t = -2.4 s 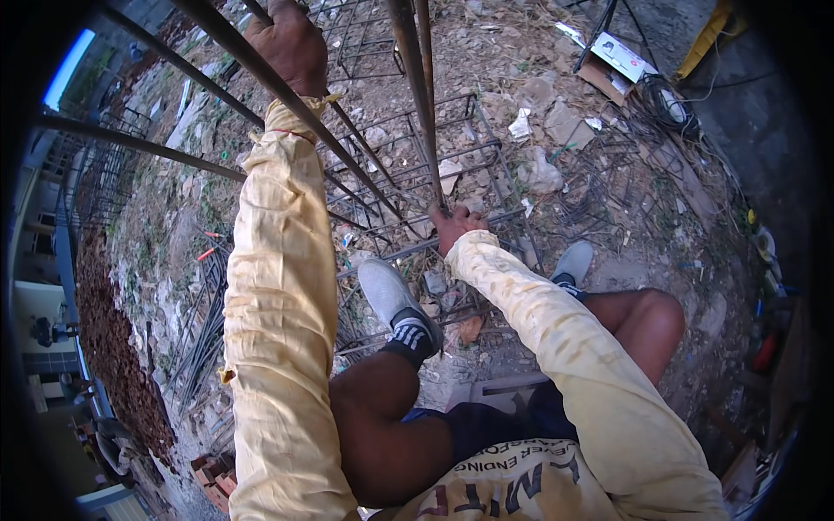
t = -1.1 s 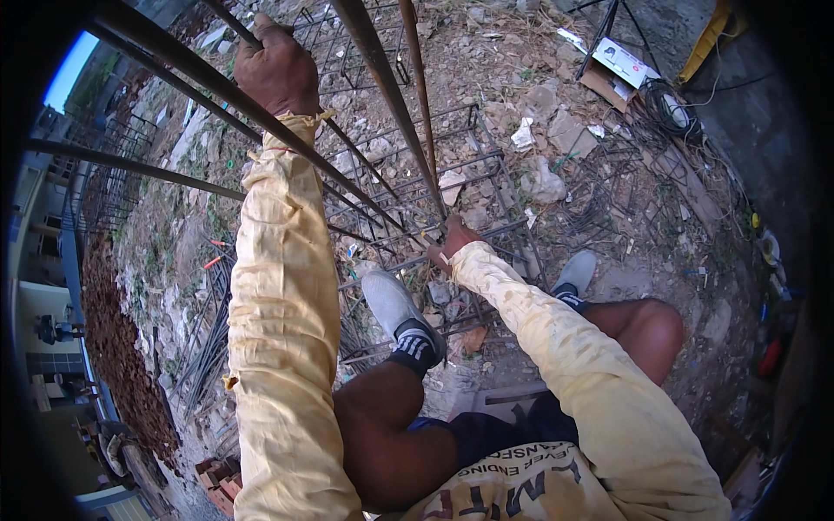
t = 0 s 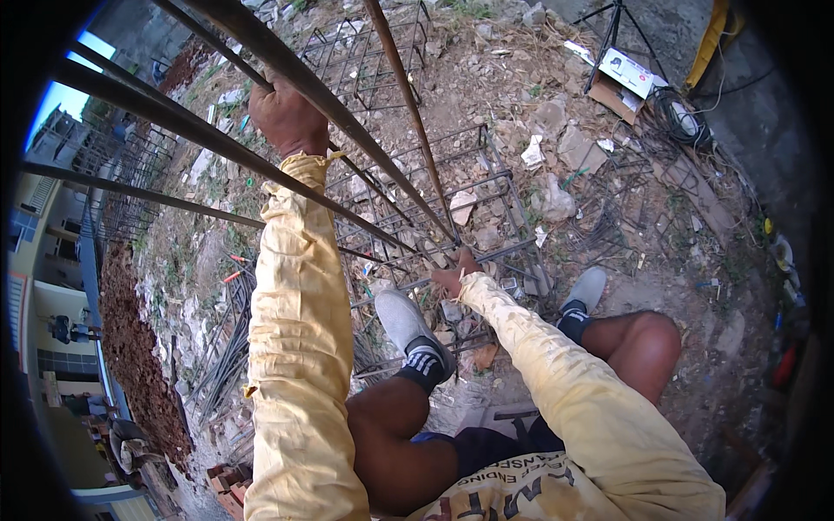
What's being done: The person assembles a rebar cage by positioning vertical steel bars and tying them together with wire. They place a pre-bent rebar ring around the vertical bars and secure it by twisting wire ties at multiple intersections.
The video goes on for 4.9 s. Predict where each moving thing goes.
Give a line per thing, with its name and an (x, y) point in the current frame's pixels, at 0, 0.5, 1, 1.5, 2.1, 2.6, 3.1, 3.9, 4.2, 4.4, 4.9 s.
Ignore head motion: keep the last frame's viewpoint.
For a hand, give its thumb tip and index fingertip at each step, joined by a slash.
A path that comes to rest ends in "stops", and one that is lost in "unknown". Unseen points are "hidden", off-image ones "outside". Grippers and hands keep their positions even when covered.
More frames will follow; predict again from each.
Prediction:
metal wire-tying hook: hidden hidden hidden hidden (428, 284) (434, 265) hidden hidden hidden hidden hidden
left hand: (276, 63)/(300, 72) (267, 64)/(295, 75) (276, 58)/(295, 74) (277, 63)/(299, 74) (280, 63)/(301, 73) (270, 60)/(288, 73) (327, 27)/(352, 47) (294, 56)/(312, 65) (297, 69)/(305, 80) (293, 64)/(303, 77) (320, 60)/(316, 71)
right hand: (434, 273)/(456, 257) (432, 273)/(434, 255) (414, 255)/(422, 248) (436, 261)/(440, 274) (432, 251)/(418, 277) (432, 259)/(439, 278) (453, 283)/(464, 270) (447, 256)/(451, 250) (448, 259)/(451, 255) (451, 257)/(458, 258) (459, 263)/(472, 228)

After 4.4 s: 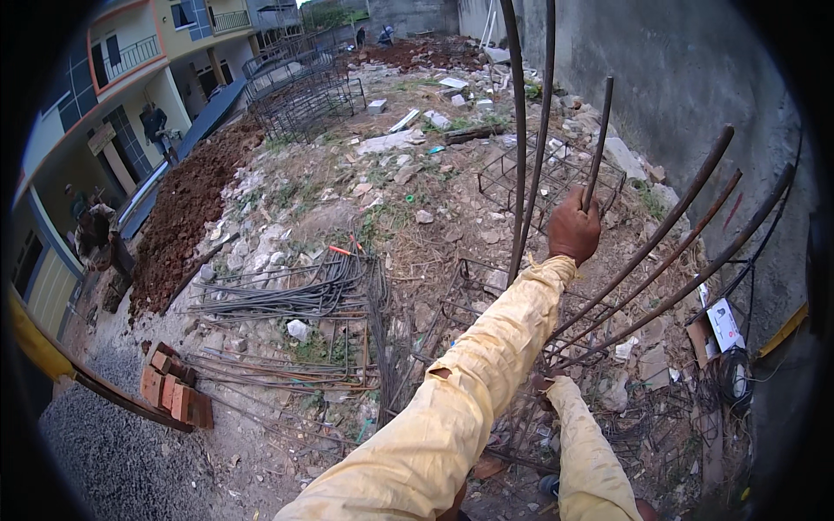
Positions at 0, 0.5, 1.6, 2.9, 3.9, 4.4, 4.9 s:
left hand: (593, 192)/(587, 202) (611, 209)/(601, 210) (614, 214)/(605, 212) (618, 218)/(609, 217) (613, 224)/(607, 215) (615, 221)/(608, 218) (616, 243)/(599, 237)
right hand: (536, 383)/(540, 387) (542, 391)/(568, 374) (541, 381)/(541, 389) (551, 374)/(546, 387) (557, 377)/(537, 385) (561, 382)/(545, 386) (520, 457)/(524, 447)

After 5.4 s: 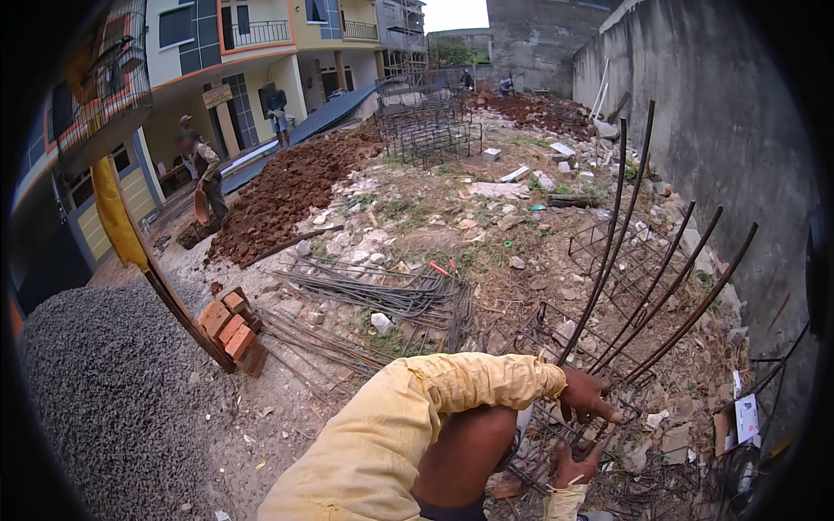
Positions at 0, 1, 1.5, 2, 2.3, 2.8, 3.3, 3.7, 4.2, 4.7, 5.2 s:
rectangular rebar ring: hidden hidden hidden hidden hidden hidden hidden hidden hidden (638, 490) (654, 482)
metal wire-tying hook: (577, 440) (597, 441) (590, 472) (568, 482) (559, 487) (535, 486) (544, 479) (598, 448) (659, 487) (654, 500) (663, 509)
left hand: (623, 412)/(607, 399) (602, 417)/(593, 411) (563, 418)/(557, 415) (523, 382)/(524, 376) (540, 378)/(524, 383) (539, 393)/(529, 397) (561, 422)/(548, 422) (610, 427)/(599, 435) (624, 487)/(622, 480) (623, 501)/(626, 493) (643, 477)/(636, 479)
right hand: (574, 444)/(586, 450) (590, 446)/(597, 434) (577, 473)/(582, 466) (574, 488)/(574, 480) (544, 497)/(553, 491) (532, 505)/(536, 498) (554, 488)/(561, 484) (603, 457)/(596, 453) (657, 495)/(653, 495) (655, 505)/(652, 506) (664, 514)/(659, 514)

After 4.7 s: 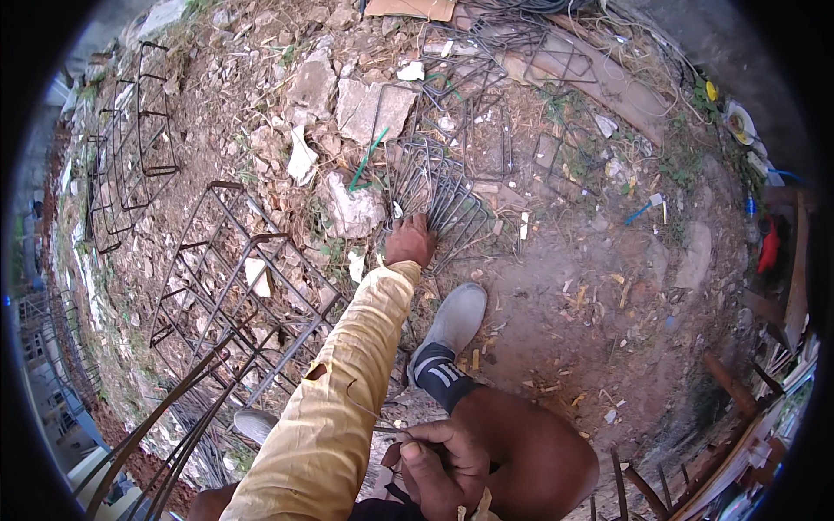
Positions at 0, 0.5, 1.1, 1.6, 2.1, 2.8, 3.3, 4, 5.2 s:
rectangular rebar ring: (424, 195) (396, 244) (163, 474) outside outside outside hidden hidden hidden
metal wire-tying hook: (395, 431) (418, 481) hidden hidden hidden hidden hidden hidden hidden
left hand: (431, 231)/(420, 219) (369, 282)/(370, 293) (183, 491)/(200, 496) outside outside outside unknown
right hand: (405, 451)/(411, 435) (435, 488)/(430, 476) (426, 439)/(422, 414) outside outside/(381, 520) outside unknown

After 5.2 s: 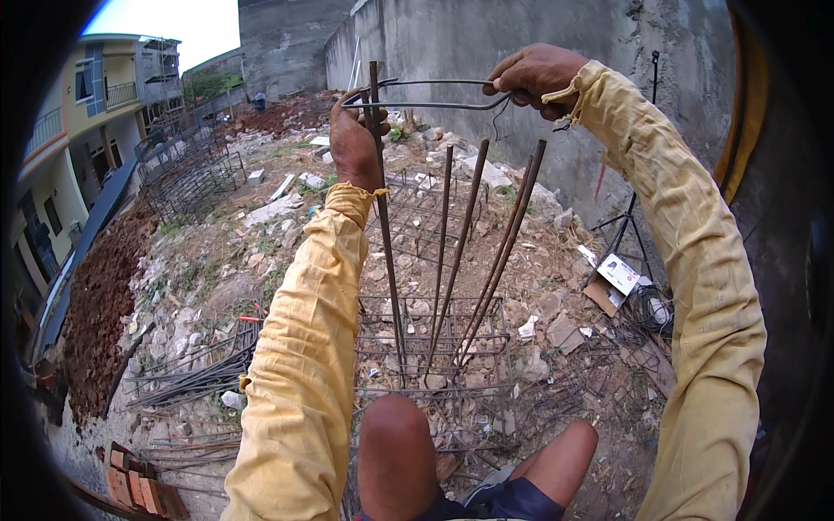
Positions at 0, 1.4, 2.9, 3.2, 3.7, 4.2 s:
rectangular rebar ring: (427, 94) (427, 120) (434, 139) (435, 131) (441, 138) (439, 142)
left hand: (345, 109)/(361, 95) (322, 89)/(371, 84) (341, 96)/(372, 88) (333, 99)/(370, 92) (357, 108)/(379, 112) (341, 111)/(373, 123)
right hand: (499, 86)/(491, 90) (457, 240)/(513, 183) (446, 219)/(496, 178) (444, 215)/(500, 169) (455, 218)/(502, 177) (458, 217)/(506, 175)

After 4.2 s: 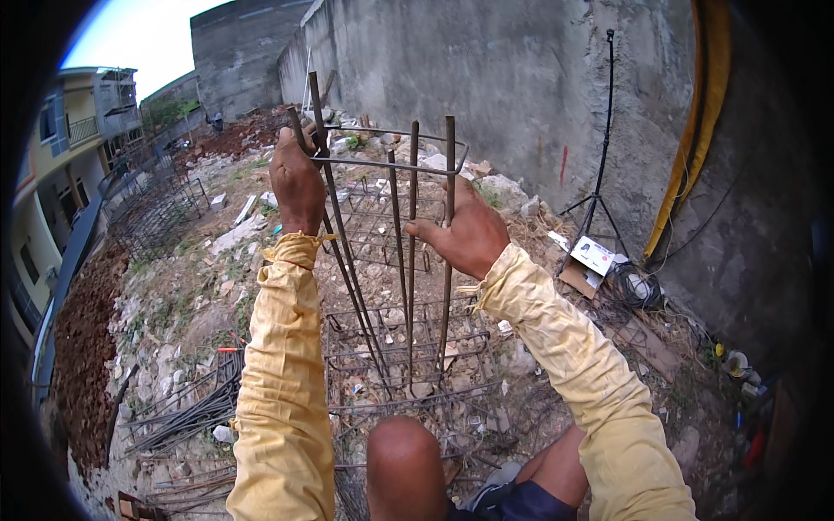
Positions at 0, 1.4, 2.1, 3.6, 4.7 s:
rectangular rebar ring: (387, 150) (395, 199) (398, 202) (391, 226) (395, 253)
left hand: (281, 131)/(317, 138) (371, 220)/(340, 177) (327, 164)/(358, 171) (325, 199)/(343, 196) (352, 230)/(341, 202)
right hand: (416, 226)/(462, 175) (421, 241)/(462, 188) (501, 166)/(480, 175) (460, 215)/(452, 201) (431, 282)/(463, 227)

